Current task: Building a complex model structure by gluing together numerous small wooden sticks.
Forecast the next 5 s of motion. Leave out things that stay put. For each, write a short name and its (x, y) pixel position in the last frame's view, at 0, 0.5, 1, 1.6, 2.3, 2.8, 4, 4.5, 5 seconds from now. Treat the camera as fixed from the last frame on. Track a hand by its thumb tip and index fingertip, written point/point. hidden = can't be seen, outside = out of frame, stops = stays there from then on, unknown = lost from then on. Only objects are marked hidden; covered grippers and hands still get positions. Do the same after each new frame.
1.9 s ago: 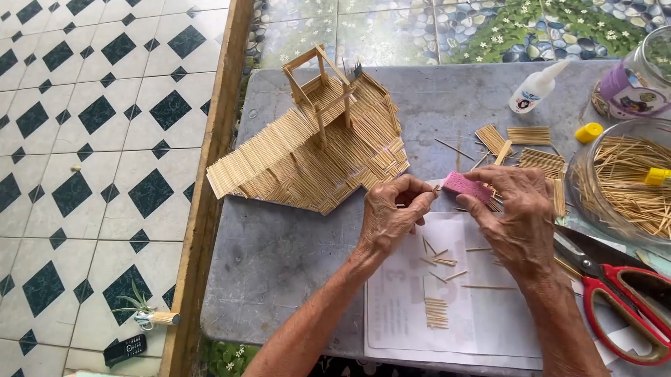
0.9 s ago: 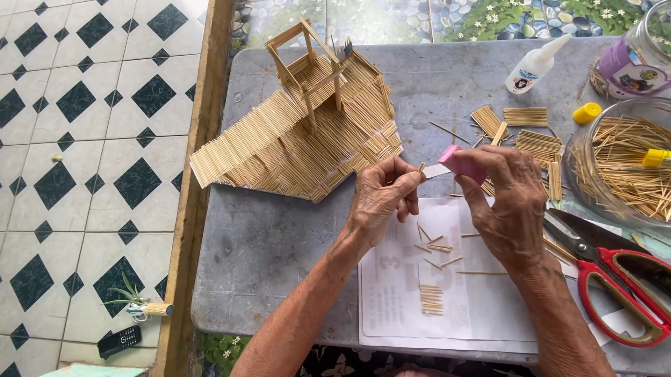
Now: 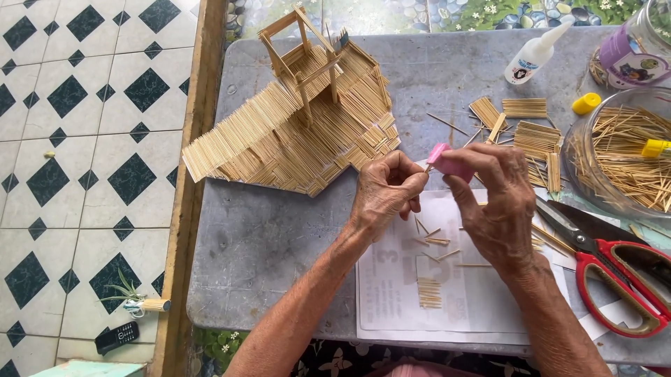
pink sanding block: (449, 160) (464, 162) (463, 158) (462, 164) (455, 163) stops
small wooden stick piece: (428, 169) (428, 170) (407, 225) (403, 233) (397, 233) stops
bunch of short toothpick pieces: (436, 241) (436, 241) (436, 241) (436, 241) (436, 241) (430, 256) (425, 220) (420, 220) (412, 218)
left hand: (425, 180)/(425, 180) (424, 182)/(426, 177) (399, 220)/(401, 226) (385, 225)/(395, 227) (416, 180)/(419, 185) (417, 173)/(419, 178) (437, 200)/(433, 204) (441, 206)/(438, 205) (433, 201)/(434, 202)
right hand: (445, 174)/(445, 154) (456, 171)/(455, 151) (457, 163)/(458, 150) (454, 170)/(461, 156) (446, 203)/(449, 202) (437, 236)/(443, 231) (455, 199)/(460, 197) (444, 200)/(454, 199) (455, 242)/(458, 239)

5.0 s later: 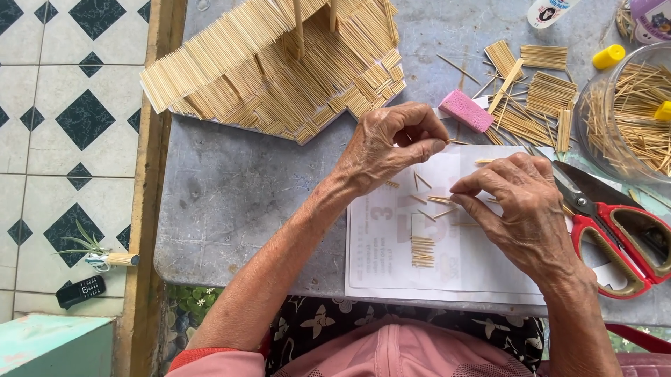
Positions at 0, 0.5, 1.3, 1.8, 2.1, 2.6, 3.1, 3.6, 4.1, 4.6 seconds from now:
bunch of short toothpick pieces: (453, 141) (454, 140) (452, 139) (443, 132) (442, 133) (442, 136) (442, 136) (442, 135) (440, 134) (438, 124)
left hand: (439, 148)/(441, 148) (438, 146)/(442, 146) (454, 141)/(455, 135) (441, 137)/(441, 129) (434, 138)/(435, 133) (432, 141)/(438, 136) (437, 141)/(442, 134) (438, 139)/(440, 133) (436, 133)/(437, 128) (436, 127)/(435, 123)
right hand: (454, 196)/(459, 193) (448, 203)/(457, 200) (455, 145)/(460, 146) (443, 131)/(452, 125) (444, 133)/(452, 131) (449, 135)/(453, 134) (449, 134)/(453, 130) (449, 133)/(455, 131) (453, 125)/(455, 130) (460, 126)/(463, 130)

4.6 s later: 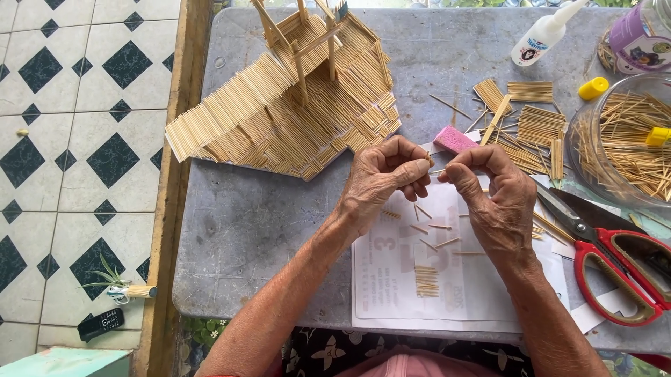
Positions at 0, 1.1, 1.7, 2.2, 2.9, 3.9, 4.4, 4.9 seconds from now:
bunch of short toothpick pieces: (431, 162) (438, 164) (440, 164) (442, 167) (445, 170) stops
left hand: (429, 165)/(429, 161) (438, 165)/(438, 162) (444, 169)/(441, 165) (442, 171)/(438, 169) (444, 170)/(442, 169) (442, 174)/(439, 170) (443, 176)/(439, 173) (442, 178)/(438, 175)
right hand: (451, 164)/(455, 167) (442, 165)/(439, 170) (439, 171)/(446, 171) (441, 171)/(449, 165) (449, 174)/(453, 169) (446, 171)/(449, 167) (445, 172)/(450, 168) (449, 174)/(451, 172)

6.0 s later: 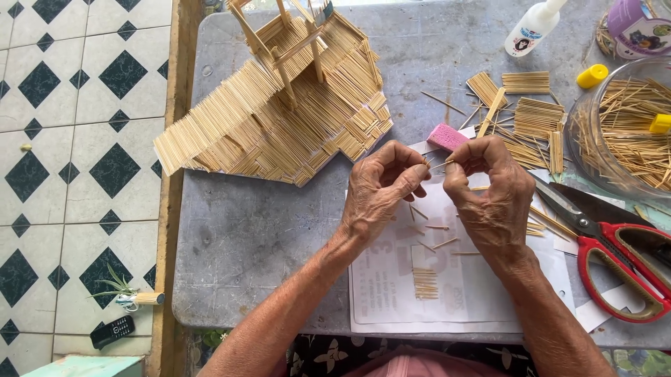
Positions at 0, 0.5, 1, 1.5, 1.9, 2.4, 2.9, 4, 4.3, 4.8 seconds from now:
bunch of short toothpick pieces: (429, 165) (437, 170) (434, 173) (431, 163) (429, 158) (433, 160) (431, 158) (422, 156) (416, 150) (419, 148)
left hand: (428, 169)/(427, 167) (434, 175)/(434, 172) (429, 181)/(428, 181) (428, 170)/(428, 168) (427, 164)/(428, 165) (427, 168)/(428, 171) (429, 166)/(428, 171) (420, 162)/(418, 159) (416, 156)/(414, 153) (414, 151)/(414, 148)
right hand: (455, 163)/(456, 162) (447, 169)/(448, 168) (467, 157)/(467, 155) (454, 159)/(458, 153) (528, 133)/(529, 128) outside (536, 77)/(544, 72) (425, 154)/(430, 148) (429, 152)/(434, 146) (431, 141)/(434, 141)

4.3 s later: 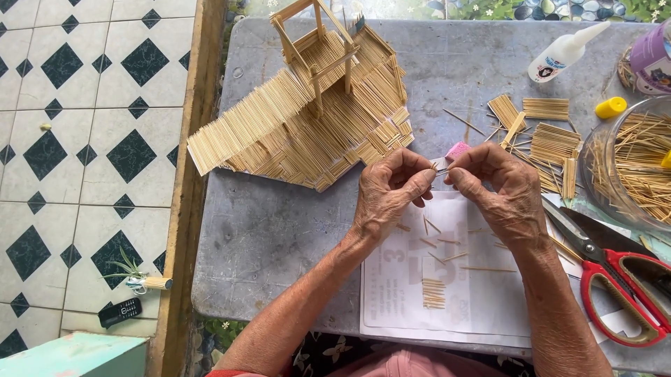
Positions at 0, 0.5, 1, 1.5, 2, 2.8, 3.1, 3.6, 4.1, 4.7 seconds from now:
bunch of short toothpick pieces: (434, 168) (438, 167) (424, 159) (432, 166) (433, 167) (437, 171) (440, 171) (446, 177) (444, 179) (440, 175)
left hand: (434, 174)/(432, 170) (434, 170)/(433, 166) (423, 164)/(426, 160) (427, 167)/(429, 164) (435, 170)/(433, 167) (433, 179)/(437, 175) (434, 178)/(436, 174) (440, 181)/(441, 177) (442, 183)/(442, 180) (436, 176)/(432, 181)
right hand: (447, 171)/(451, 166) (449, 161)/(452, 160) (443, 170)/(446, 168) (439, 172)/(442, 172) (433, 178)/(435, 176) (443, 170)/(446, 164) (443, 171)/(452, 164) (454, 169)/(458, 165) (454, 170)/(459, 168) (440, 182)/(445, 185)

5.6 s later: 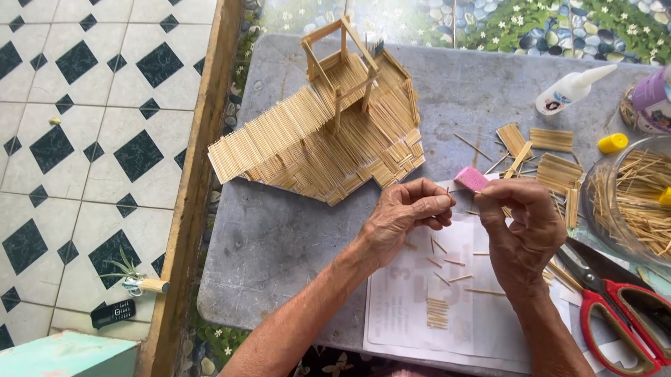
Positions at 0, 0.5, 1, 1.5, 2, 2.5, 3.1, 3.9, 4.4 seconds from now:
left hand: (449, 199)/(449, 201) (454, 196)/(450, 190) (451, 195)/(448, 189) (451, 193)/(449, 185) (455, 199)/(454, 196) (444, 189)/(447, 187) (444, 188)/(441, 186) (447, 190)/(444, 190) (455, 196)/(455, 195)
right hand: (478, 193)/(489, 194) (460, 194)/(470, 185) (464, 192)/(466, 194) (458, 188)/(458, 194) (474, 193)/(481, 193) (454, 196)/(457, 197) (437, 205)/(461, 176) (436, 208)/(444, 176) (459, 190)/(463, 186)

